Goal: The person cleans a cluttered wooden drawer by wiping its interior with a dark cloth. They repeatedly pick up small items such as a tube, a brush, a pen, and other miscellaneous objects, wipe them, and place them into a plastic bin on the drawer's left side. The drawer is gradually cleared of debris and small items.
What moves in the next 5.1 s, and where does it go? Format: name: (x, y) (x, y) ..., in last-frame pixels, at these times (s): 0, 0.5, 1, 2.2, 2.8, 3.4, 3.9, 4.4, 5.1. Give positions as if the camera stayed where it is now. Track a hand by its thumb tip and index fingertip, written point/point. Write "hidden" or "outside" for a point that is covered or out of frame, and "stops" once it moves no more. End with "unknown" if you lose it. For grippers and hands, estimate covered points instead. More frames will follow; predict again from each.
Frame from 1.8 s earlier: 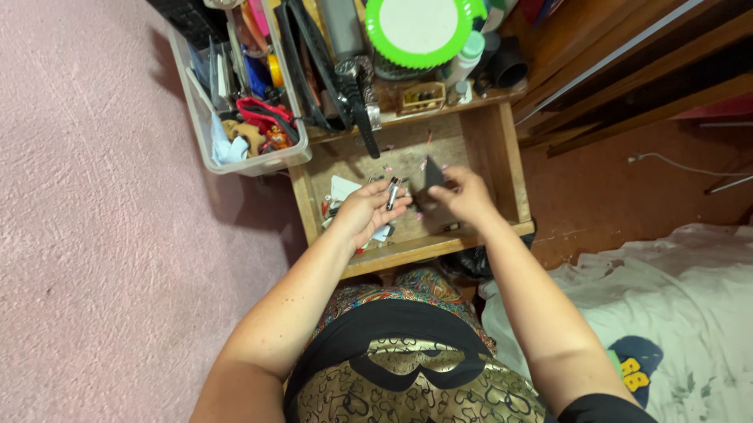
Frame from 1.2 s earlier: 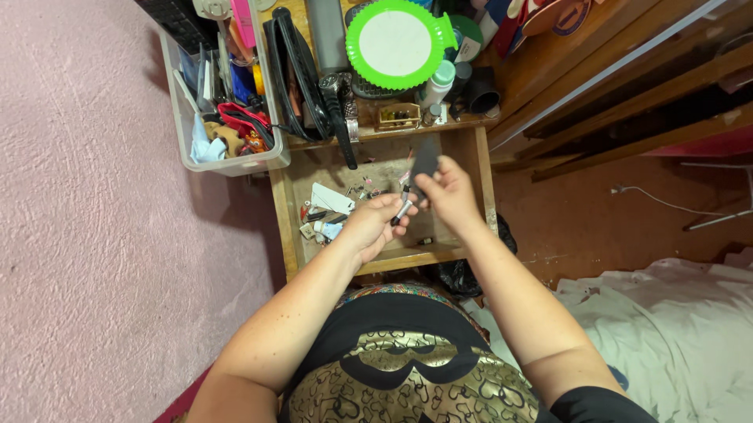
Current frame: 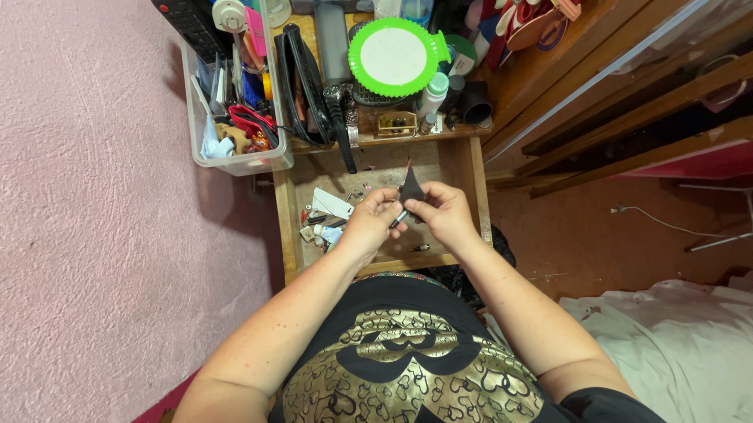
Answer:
dark square cloth: (412, 188) (419, 189) (429, 190) (426, 198) (429, 199) (400, 205) (400, 203) (404, 225) (404, 225)
pair of silver and black batteries: (400, 216) (400, 214) (390, 212) (398, 202) (401, 206) (391, 195) (395, 215) (386, 214) (444, 117)
left hand: (400, 203)/(405, 197) (400, 205)/(406, 203) (388, 205)/(395, 202) (390, 204)/(404, 201) (391, 208)/(409, 208) (389, 206)/(401, 205) (391, 222)/(396, 224) (389, 221)/(390, 220) (382, 214)/(381, 214)
right hand: (409, 202)/(408, 196) (416, 200)/(414, 178) (411, 193)/(415, 190) (411, 197)/(405, 193) (411, 196)/(413, 196) (418, 186)/(394, 173) (401, 188)/(392, 190) (396, 213)/(393, 204) (454, 126)/(458, 123)

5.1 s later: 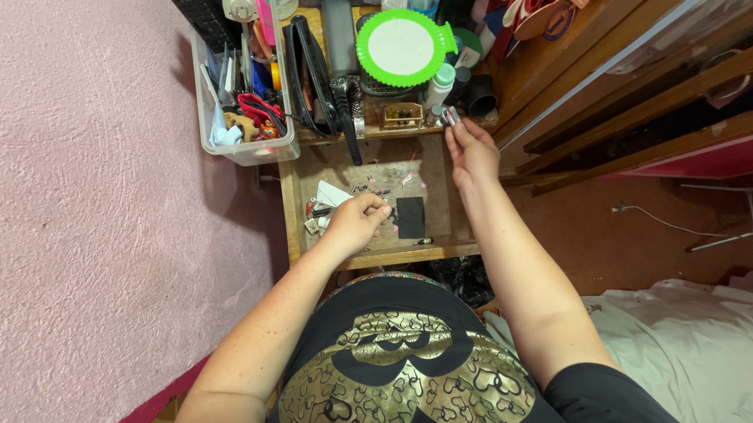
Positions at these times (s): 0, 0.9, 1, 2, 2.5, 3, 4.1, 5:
dark square cloth: (411, 217) (405, 223) (412, 216) (440, 206) stops
pale blue squeezed tube: (320, 225) (320, 225) (320, 225) (313, 192) (384, 201) (610, 256) hidden hidden
left hand: (388, 211)/(386, 212) (341, 232)/(339, 212) (338, 235)/(340, 216) (349, 222)/(347, 219) (380, 215)/(387, 216) (494, 260)/(497, 258) (370, 226)/(367, 219) (392, 156)/(385, 128)
right hand: (461, 126)/(465, 123) (415, 230)/(416, 214) (421, 221)/(423, 210) (389, 215)/(384, 207) (409, 210)/(401, 208) (589, 258)/(582, 254) (416, 239)/(415, 238) (433, 248)/(431, 243)

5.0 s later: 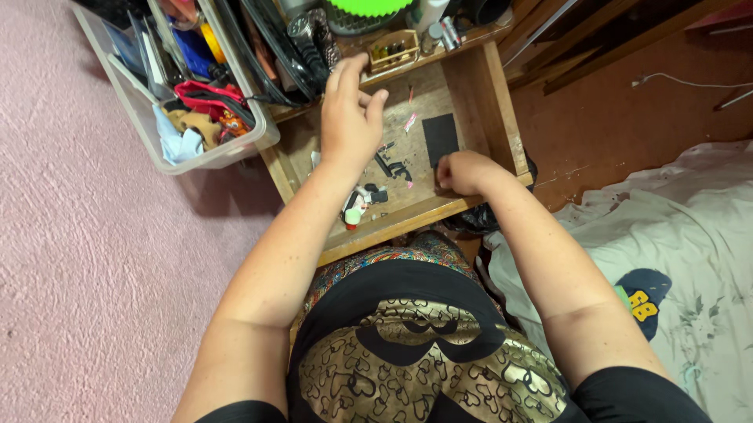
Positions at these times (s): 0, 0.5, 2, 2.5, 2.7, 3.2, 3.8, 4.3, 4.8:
dark square cloth: (440, 139) (440, 139) (440, 139) (440, 139) (440, 139) (440, 139) (440, 143) (408, 168) (422, 147)
small black cylinder with pale tip: (442, 188) (433, 52) hidden hidden hidden hidden hidden hidden hidden
black and silver buckle clip: (376, 194) (376, 194) (373, 197) (389, 183) (390, 175) (398, 161) (390, 159) (395, 160) (403, 160)
left hand: (381, 96)/(364, 61) (381, 65)/(364, 54) (359, 215)/(350, 197) (376, 179)/(378, 178) (379, 172)/(382, 173) (341, 194)/(350, 184) (386, 174)/(388, 167) (394, 177)/(394, 165) (401, 181)/(400, 167)
right hand: (442, 185)/(439, 179) (441, 55)/(440, 47) (379, 209)/(373, 190) (393, 180)/(389, 169) (396, 180)/(390, 166) (406, 172)/(400, 155) (446, 153)/(446, 135) (416, 172)/(412, 157) (422, 147)/(419, 149)

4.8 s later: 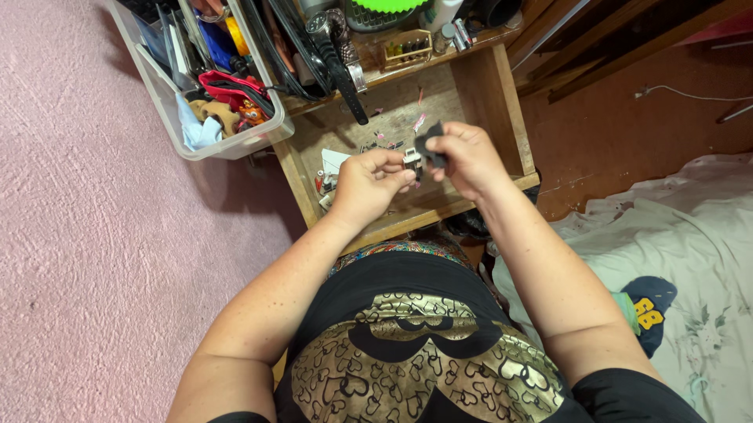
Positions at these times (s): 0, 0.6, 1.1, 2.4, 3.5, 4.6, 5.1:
dark square cloth: (431, 145) (420, 153) (419, 154) (464, 143) (447, 150) (457, 153) (447, 162)
black and silver buckle clip: (412, 161) (410, 166) (407, 171) (423, 151) (424, 151) (409, 148) (407, 159)
left hand: (410, 174)/(410, 161) (415, 171)/(425, 164) (404, 157)/(409, 131) (412, 171)/(419, 135) (411, 168)/(418, 134) (409, 157)/(400, 144) (410, 166)/(405, 149)
right hand: (431, 142)/(428, 144) (425, 144)/(425, 146) (417, 156)/(420, 144) (470, 133)/(444, 133) (434, 161)/(432, 153) (456, 143)/(437, 127) (427, 163)/(425, 155)

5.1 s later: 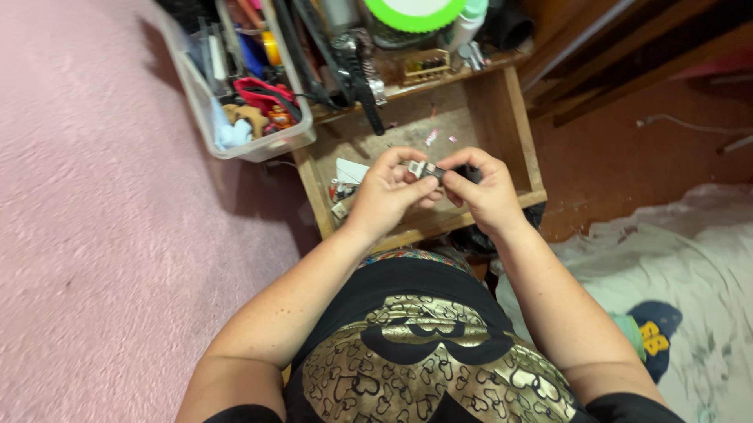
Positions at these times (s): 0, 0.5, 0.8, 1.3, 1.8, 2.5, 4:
dark square cloth: (466, 175) (440, 160) (436, 161) (444, 161) (445, 177) (464, 159) (406, 167)
black and silver buckle clip: (426, 172) (402, 163) (399, 166) (412, 163) (424, 171) (346, 108) hidden
left hand: (429, 178)/(424, 161) (383, 153)/(392, 153) (381, 156)/(389, 159) (400, 162)/(391, 170) (410, 164)/(399, 180) (336, 130)/(329, 133) (352, 184)/(365, 174)
right hand: (445, 176)/(443, 168) (417, 165)/(412, 153) (414, 167)/(409, 157) (422, 164)/(416, 156) (418, 177)/(423, 170) (441, 155)/(431, 141) (399, 179)/(405, 166)

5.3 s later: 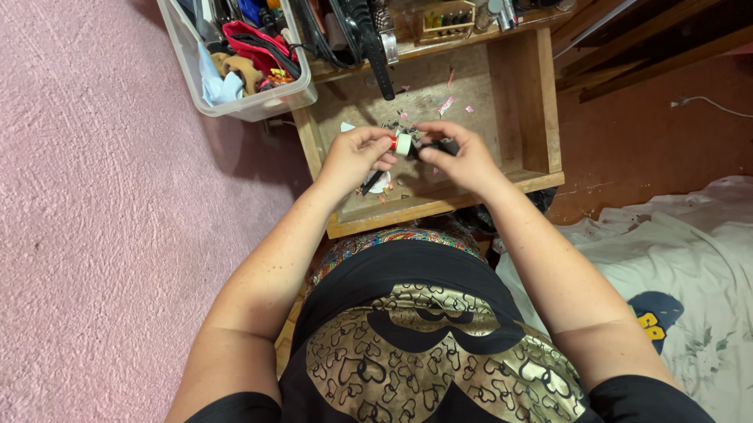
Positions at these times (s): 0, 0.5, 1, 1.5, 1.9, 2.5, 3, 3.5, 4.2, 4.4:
dark square cloth: (445, 147) (439, 143) (458, 152) (485, 159) (503, 152) (489, 115) stops
small pale green bottle with red cap: (401, 143) (412, 136) (438, 147) (466, 152) (473, 141) (591, 171) (567, 182) hidden hidden hidden
flat white tube: (348, 128) (348, 128) (348, 128) (413, 139) (378, 155) (378, 155) (378, 155) (386, 142) hidden hidden
thin black plastic strip: hidden hidden (419, 133) (419, 133) (419, 133) (419, 133) (419, 133) (419, 133) (428, 142) (445, 140)
left hand: (388, 141)/(395, 136) (399, 146)/(400, 133) (349, 159)/(355, 136) (413, 150)/(415, 125) (471, 146)/(469, 137) (561, 173)/(557, 156) (525, 156)/(523, 145) (411, 156)/(404, 127) (399, 152)/(397, 148) (404, 146)/(403, 143)
right hand: (424, 156)/(421, 132) (413, 147)/(416, 127) (442, 162)/(446, 138) (468, 167)/(474, 141) (497, 161)/(501, 131) (584, 184)/(589, 163) (611, 172)/(614, 163) (486, 144)/(483, 131) (440, 152)/(442, 148) (455, 148)/(456, 145)

